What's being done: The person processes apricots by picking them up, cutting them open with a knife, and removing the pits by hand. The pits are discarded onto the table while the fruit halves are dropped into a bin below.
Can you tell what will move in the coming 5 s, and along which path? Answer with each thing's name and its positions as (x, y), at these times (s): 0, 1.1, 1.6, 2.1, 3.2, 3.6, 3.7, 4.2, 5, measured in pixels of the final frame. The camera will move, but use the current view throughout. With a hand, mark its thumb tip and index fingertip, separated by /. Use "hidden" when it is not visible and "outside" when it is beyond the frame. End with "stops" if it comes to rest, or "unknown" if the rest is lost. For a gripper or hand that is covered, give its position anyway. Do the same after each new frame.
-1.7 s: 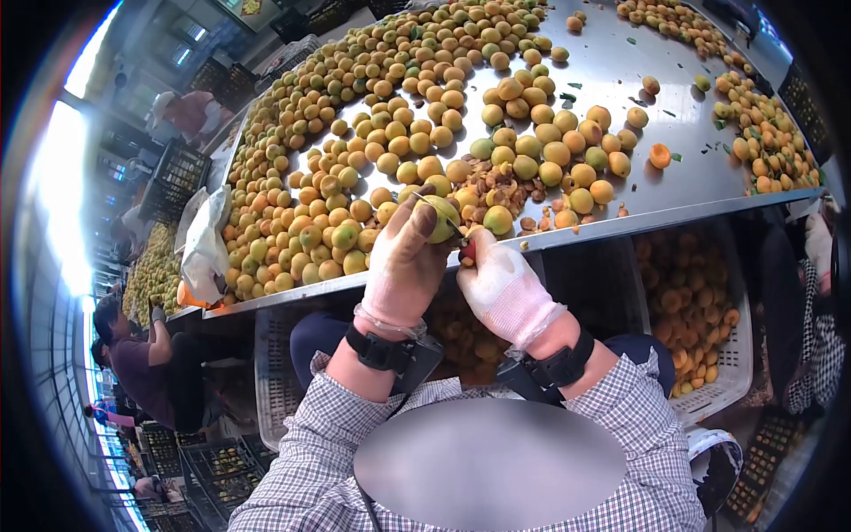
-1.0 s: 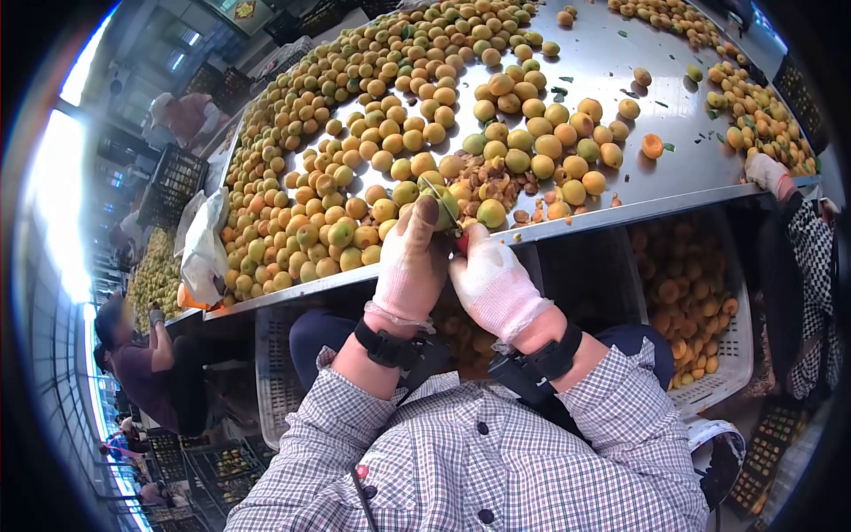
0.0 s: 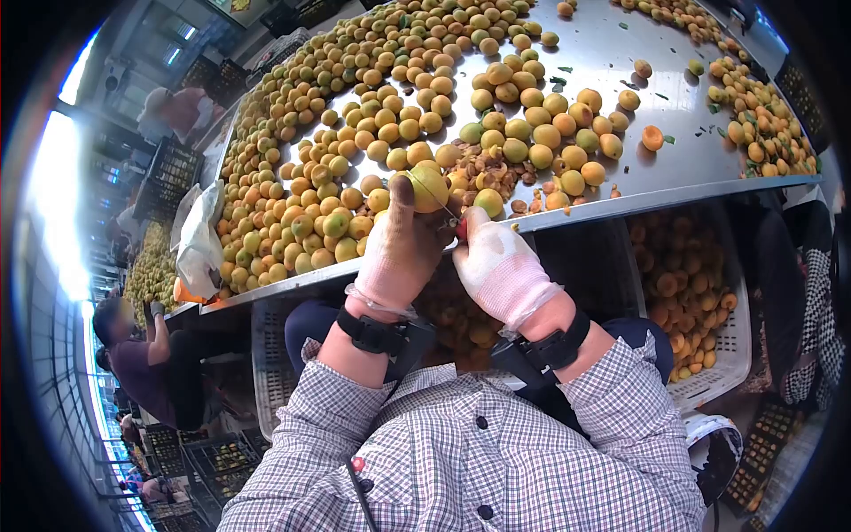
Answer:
curved knife with red handle: (455, 219) (449, 230) (466, 216) (496, 181) (474, 225) (529, 187) (546, 187) (541, 182) (566, 183)
yellow-green apricot: (425, 189) (376, 182) (413, 219) (453, 259) (465, 254) (469, 252) stops
left hand: (425, 191)/(446, 195) (362, 175)/(393, 174) (458, 219)/(458, 214) (445, 228)/(464, 263) (450, 211)/(476, 225) (447, 212)/(471, 226) (444, 213)/(470, 231) (443, 215)/(470, 231) (481, 283)/(469, 223)
right hand: (462, 244)/(470, 230) (468, 246)/(476, 233) (453, 229)/(473, 227) (468, 199)/(468, 218) (440, 211)/(458, 227) (482, 175)/(488, 202) (496, 167)/(501, 192) (491, 169)/(502, 203) (528, 159)/(541, 198)

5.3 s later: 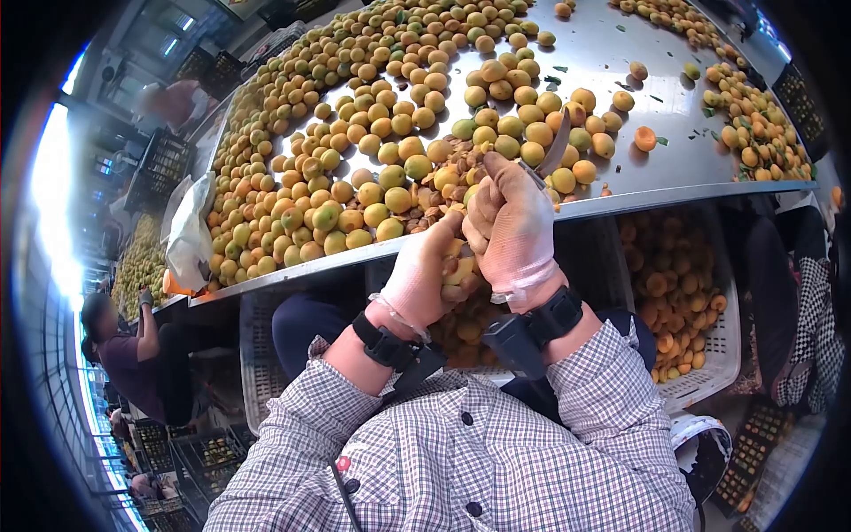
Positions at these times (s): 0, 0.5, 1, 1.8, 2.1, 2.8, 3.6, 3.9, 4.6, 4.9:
curved knife with red handle: (539, 174) (420, 258) (539, 181) (548, 185) (521, 214) (526, 202) (472, 198) (461, 199) (625, 138) (678, 148)
yellow-green apricot: (457, 266) hidden hidden (455, 236) hidden hidden (436, 197) (426, 198) hidden hidden
left hand: (470, 268)/(463, 218) (451, 219)/(472, 226) (488, 249)/(489, 224) (464, 231)/(458, 205) (479, 229)/(465, 204) (480, 240)/(482, 214) (413, 175)/(428, 155) (399, 168)/(414, 154) (488, 187)/(478, 190) (551, 146)/(537, 140)
right hand: (494, 156)/(506, 197) (388, 243)/(416, 257) (496, 161)/(501, 195) (511, 156)/(503, 202) (479, 174)/(478, 209) (473, 168)/(479, 213) (437, 192)/(446, 216) (434, 213)/(438, 214) (620, 126)/(609, 132) (674, 141)/(655, 138)

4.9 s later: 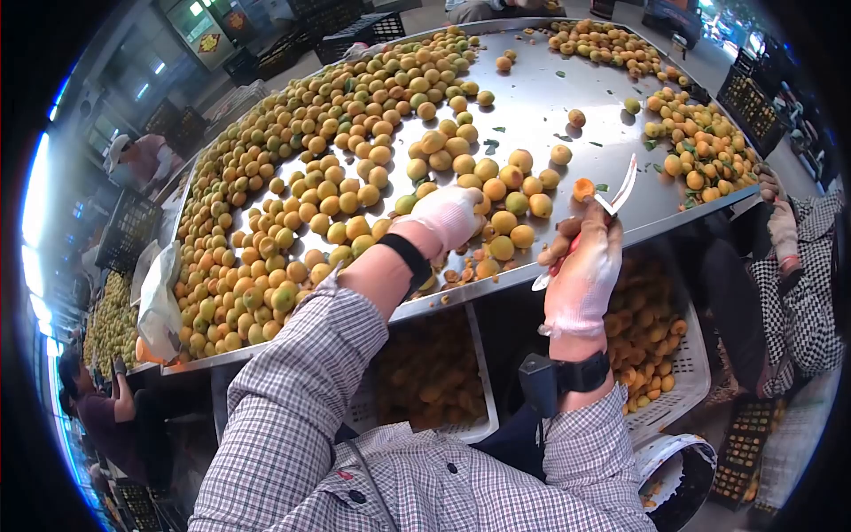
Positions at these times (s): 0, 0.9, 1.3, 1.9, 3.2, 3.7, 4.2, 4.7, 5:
curved knife with red handle: (605, 209) (452, 270) (413, 293) (400, 295) (402, 290) (413, 259) (393, 303) stops
orange and green apricot: (511, 177) (428, 274) (376, 291) (378, 300) (377, 293) (360, 298) (367, 292) (358, 296) (365, 286)
left hand: (485, 219)/(473, 213) (410, 263)/(432, 244) (387, 307)/(379, 270) (363, 292)/(388, 287) (358, 288)/(383, 273) (335, 289)/(361, 280) (346, 290)/(369, 273) (365, 312)/(334, 243) (365, 294)/(367, 261)
right hand: (599, 205)/(581, 202) (440, 286)/(448, 282) (405, 313)/(416, 304) (398, 317)/(407, 298) (403, 311)/(411, 296) (417, 287)/(423, 272) (399, 324)/(405, 310) (401, 327)/(405, 313) (391, 326)/(398, 313)

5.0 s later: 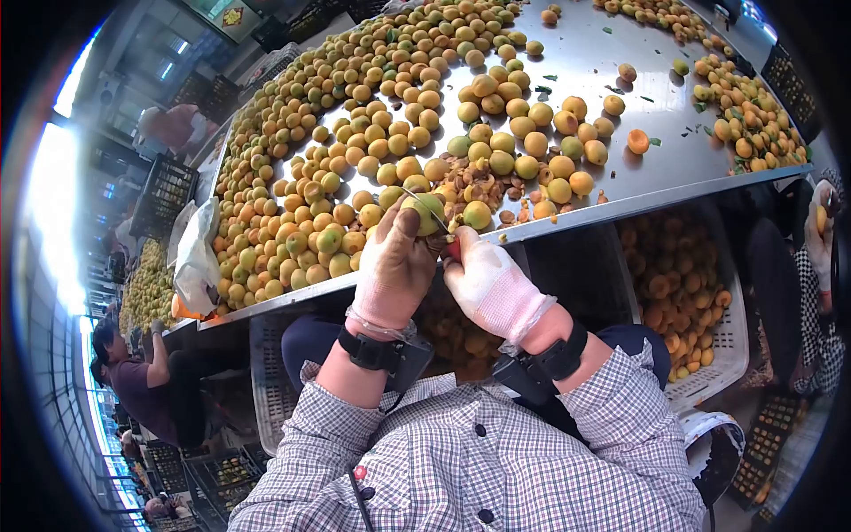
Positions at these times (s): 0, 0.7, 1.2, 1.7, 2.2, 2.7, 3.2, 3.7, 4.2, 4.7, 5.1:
curved knife with red handle: (448, 237) (451, 235) (449, 234) (474, 201) (449, 242) (439, 262) (453, 197) (492, 162) (500, 147) (518, 148) (481, 164)
orange and green apricot: (423, 215) (428, 213) (421, 207) (447, 228) hidden hidden hidden (426, 215) (412, 226) (443, 239) (448, 240)
left hand: (424, 221)/(424, 191) (417, 205)/(435, 198) (401, 196)/(438, 203) (438, 221)/(450, 219) (445, 271)/(453, 262) (440, 252)/(448, 260) (448, 214)/(460, 226) (416, 181)/(429, 212) (391, 191)/(420, 209) (436, 219)/(447, 223) (451, 216)/(457, 222)
right hand: (448, 260)/(455, 247) (456, 261)/(464, 248) (459, 255)/(469, 242) (461, 212)/(465, 219) (437, 255)/(452, 245) (431, 270)/(437, 256) (439, 209)/(453, 211) (460, 170)/(456, 182) (469, 151)/(454, 161) (486, 137)/(485, 182) (440, 154)/(446, 187)

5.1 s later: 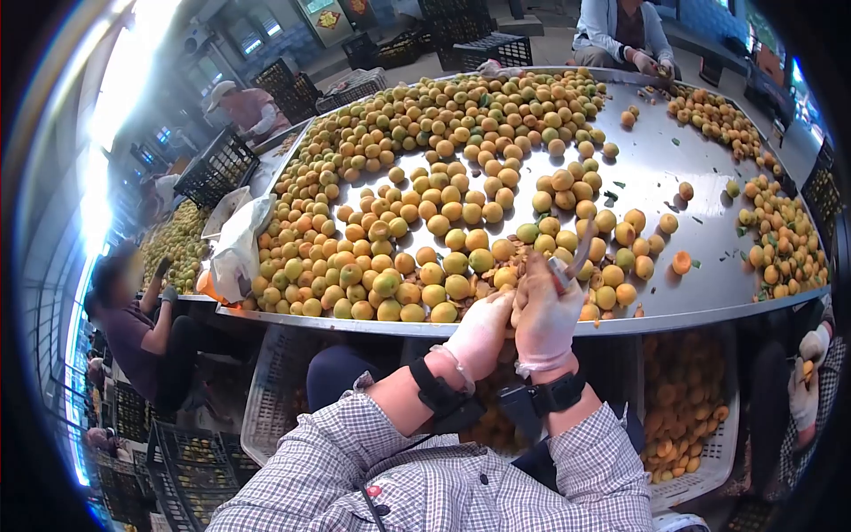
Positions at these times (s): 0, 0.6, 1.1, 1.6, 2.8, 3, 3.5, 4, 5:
curved knife with red handle: (565, 273) (581, 257) (545, 272) (527, 269) (678, 270) (685, 274) (676, 276) (576, 288) (512, 318)
yellow-orange apricot: hidden hidden hidden hidden hidden hidden hidden (539, 288) (488, 319)
left hand: (518, 303)/(521, 309) (520, 317)/(521, 312) (512, 300)/(515, 312) (491, 271)/(492, 248) (577, 254)/(570, 246) (582, 237)/(597, 223) (585, 244)/(590, 222) (541, 308)/(543, 261) (487, 326)/(499, 299)
right hand: (533, 254)/(531, 283) (554, 242)/(552, 271) (501, 263)/(507, 290) (506, 267)/(498, 283) (671, 261)/(657, 263) (678, 268)/(661, 264) (673, 271)/(655, 268) (570, 296)/(562, 304) (506, 338)/(513, 326)

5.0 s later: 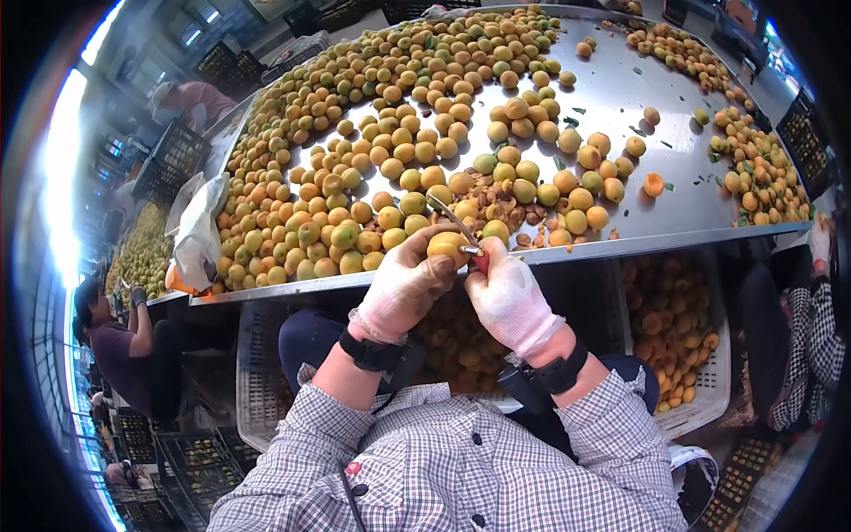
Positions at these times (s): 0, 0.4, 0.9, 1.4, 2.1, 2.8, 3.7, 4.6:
yellow-orange apricot: (447, 250) (446, 252) (433, 243) (442, 244) (458, 233) (455, 236) (452, 233) hidden
left hand: (446, 257)/(458, 230) (454, 257)/(456, 231) (420, 246)/(446, 229) (450, 253)/(452, 226) (460, 238)/(471, 225) (441, 230)/(463, 221) (439, 220)/(457, 221) (467, 252)/(480, 263)
right hand: (471, 270)/(477, 257) (464, 269)/(470, 256) (471, 283)/(466, 267) (485, 282)/(488, 267) (483, 277)/(489, 267) (481, 280)/(488, 268) (480, 278)/(486, 265) (470, 265)/(481, 257)

